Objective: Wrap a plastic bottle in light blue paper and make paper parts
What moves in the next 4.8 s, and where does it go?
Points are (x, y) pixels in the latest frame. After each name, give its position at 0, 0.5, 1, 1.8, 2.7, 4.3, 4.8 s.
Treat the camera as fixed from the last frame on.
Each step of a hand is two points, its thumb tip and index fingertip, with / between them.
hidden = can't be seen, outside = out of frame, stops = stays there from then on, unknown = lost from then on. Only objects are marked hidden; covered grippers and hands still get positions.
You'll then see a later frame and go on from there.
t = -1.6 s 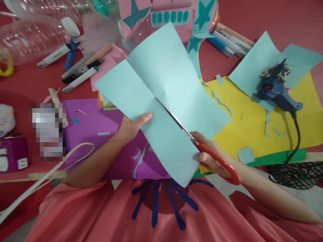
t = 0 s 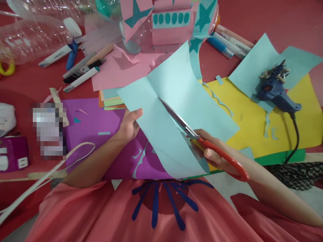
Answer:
large red and yellow scissors: (198, 140) (201, 140) (194, 139) (194, 140) (192, 139) hidden (235, 102)
light blue paper sheet: (179, 108) (183, 111) (184, 117) (185, 115) (189, 114) (196, 114) (196, 114)
left hand: (143, 108)/(147, 98) (151, 109)/(146, 100) (154, 113)/(149, 106) (151, 108)/(150, 104) (156, 112)/(155, 110) (139, 97)/(122, 70) (160, 118)/(159, 99)
right hand: (203, 150)/(188, 143) (205, 155)/(191, 149) (198, 151)/(184, 148) (200, 153)/(183, 145) (197, 149)/(184, 145) unknown

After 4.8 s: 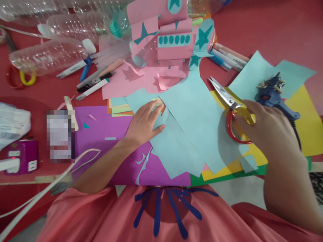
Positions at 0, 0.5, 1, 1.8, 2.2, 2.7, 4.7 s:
large red and yellow scissors: (236, 111) (236, 118) stops
light blue paper sheet: (198, 120) (197, 119) (193, 121) (189, 129) (191, 131) (187, 134) (185, 112)
narrow light blue paper strip: (164, 141) (164, 141) (164, 141) (157, 145) (159, 154) stops
left hand: (163, 125)/(163, 107) (161, 124)/(162, 105) (153, 116)/(158, 99) (157, 116)/(163, 107) (159, 117)/(164, 107) (154, 112)/(150, 118) (147, 110)/(136, 116)
right hand: (234, 117)/(237, 105) (201, 114)/(206, 100) (185, 127)/(189, 103) (189, 120)/(194, 104) (192, 122)/(201, 115) (203, 122)/(201, 116) unknown

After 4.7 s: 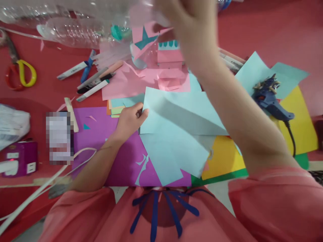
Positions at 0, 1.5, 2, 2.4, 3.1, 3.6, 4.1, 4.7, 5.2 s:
light blue paper sheet: (184, 112) (196, 109) (195, 109) (196, 110) (197, 109) stops
left hand: (147, 111)/(136, 117) (153, 115)/(141, 124) (159, 126)/(160, 98) (158, 124)/(160, 97) (158, 124)/(159, 97) (158, 125)/(159, 97) (160, 126)/(159, 98) (160, 127)/(161, 98) (163, 127)/(162, 98)

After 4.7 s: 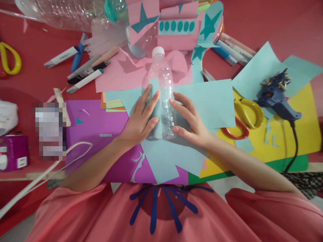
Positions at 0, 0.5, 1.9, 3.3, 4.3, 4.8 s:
light blue paper sheet: (199, 104) (200, 104) (161, 111) (157, 117) (159, 118) (158, 122)
clear plastic bottle with white cap: (161, 94) (161, 94) (153, 94) (153, 98) stops
left hand: (157, 124)/(159, 92) (160, 124)/(160, 92) (158, 113)/(156, 101) (147, 106)/(154, 105) (149, 106)/(153, 106) (157, 114)/(156, 105)
right hand: (171, 131)/(169, 100) (170, 130)/(161, 109) (164, 145)/(160, 115) (167, 140)/(164, 105) unknown

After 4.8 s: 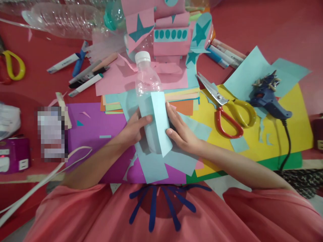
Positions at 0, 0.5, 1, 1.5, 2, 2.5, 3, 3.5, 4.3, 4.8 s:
light blue paper sheet: (155, 122) (157, 125) (161, 125) (160, 118) (157, 118) (152, 118) (150, 115) (150, 115) (143, 111) (135, 108)
clear plastic bottle with white cap: (150, 102) (152, 103) (152, 106) (146, 106) (149, 100) (149, 99) (146, 98) (146, 98) (138, 93) (129, 91)
dark blue glue gun: (267, 99) (267, 99) (267, 99) (267, 99) (267, 99) (267, 99) (265, 99) (273, 95) (200, 130) (199, 122)
notched light blue scrap paper: (257, 75) (257, 75) (257, 75) (257, 75) (257, 75) (257, 75) (257, 75) (255, 73) (181, 117) (173, 117)
left hand: (153, 115)/(154, 107) (148, 111)/(155, 107) (157, 121)/(157, 108) (156, 121)/(154, 103) (155, 119)/(155, 108) (147, 114)/(151, 108) (147, 109)/(148, 104) (146, 109)/(148, 107) (131, 103)/(140, 103) (124, 100)/(139, 98)
right hand: (166, 132)/(168, 103) (168, 135)/(165, 105) (170, 133)/(165, 107) (162, 139)/(160, 106) (161, 138)/(161, 106) (172, 114)/(172, 103) (249, 111)/(251, 98) (260, 109)/(270, 99) (213, 127)/(206, 125) (205, 122)/(204, 122)

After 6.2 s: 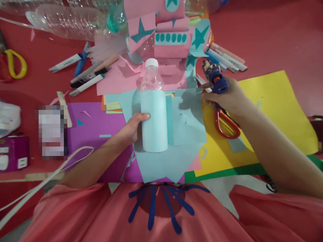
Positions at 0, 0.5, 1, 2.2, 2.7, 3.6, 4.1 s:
light blue paper sheet: (154, 121) (152, 119) (152, 117) (153, 120) (153, 119) (140, 107) (144, 111)
clear plastic bottle with white cap: (153, 106) (151, 104) (150, 101) (153, 103) (152, 101) (134, 89) (139, 93)
dark blue glue gun: (217, 79) (297, 66) (284, 100) (205, 107) (201, 110) (186, 117) (186, 109)
notched light blue scrap paper: (186, 118) (220, 104) (239, 99) stops
left hand: (150, 113)/(152, 114) (147, 113)/(151, 112) (149, 111)/(151, 111) (153, 115)/(154, 113) (152, 114)/(153, 112) (135, 103)/(137, 104) (143, 107)/(144, 105)
right hand: (200, 96)/(203, 87) (247, 77)/(261, 84) (247, 115)/(247, 118) (190, 118)/(198, 122) (190, 122)/(196, 127) (193, 123)/(190, 115) (158, 133)/(158, 111)

